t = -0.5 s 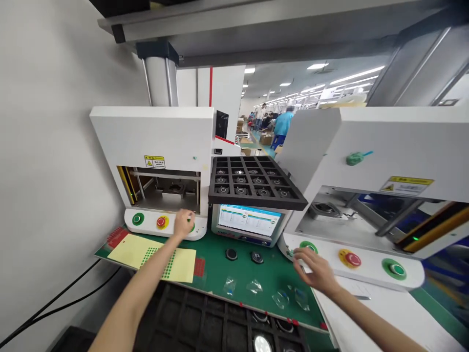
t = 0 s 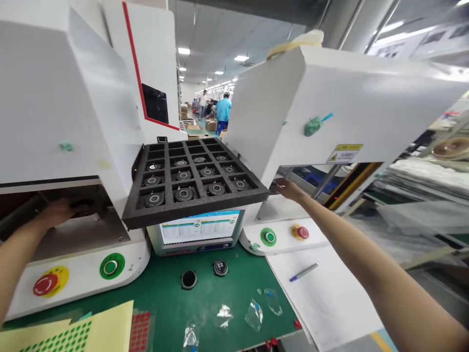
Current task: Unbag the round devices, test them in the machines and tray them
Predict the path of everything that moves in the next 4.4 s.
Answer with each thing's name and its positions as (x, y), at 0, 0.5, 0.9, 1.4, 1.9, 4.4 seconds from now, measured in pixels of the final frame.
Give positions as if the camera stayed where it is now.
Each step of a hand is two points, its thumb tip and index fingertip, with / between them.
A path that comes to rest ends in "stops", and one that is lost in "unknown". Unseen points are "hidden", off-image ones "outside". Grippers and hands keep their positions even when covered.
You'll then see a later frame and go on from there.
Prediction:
round black device: (189, 280) (189, 280) (189, 280) (186, 280) (106, 247) (72, 214)
round black device: (221, 267) (221, 267) (221, 267) (221, 267) (224, 271) (277, 190)
round black device: (70, 216) (85, 212) (152, 316) (142, 328) stops
round black device: (275, 186) (277, 183) (287, 256) (281, 279) stops
right hand: (272, 182)/(273, 178) (273, 172)/(273, 168) (287, 264)/(287, 257) (231, 279)/(230, 267) (217, 278)/(218, 268) (263, 200)/(265, 195)

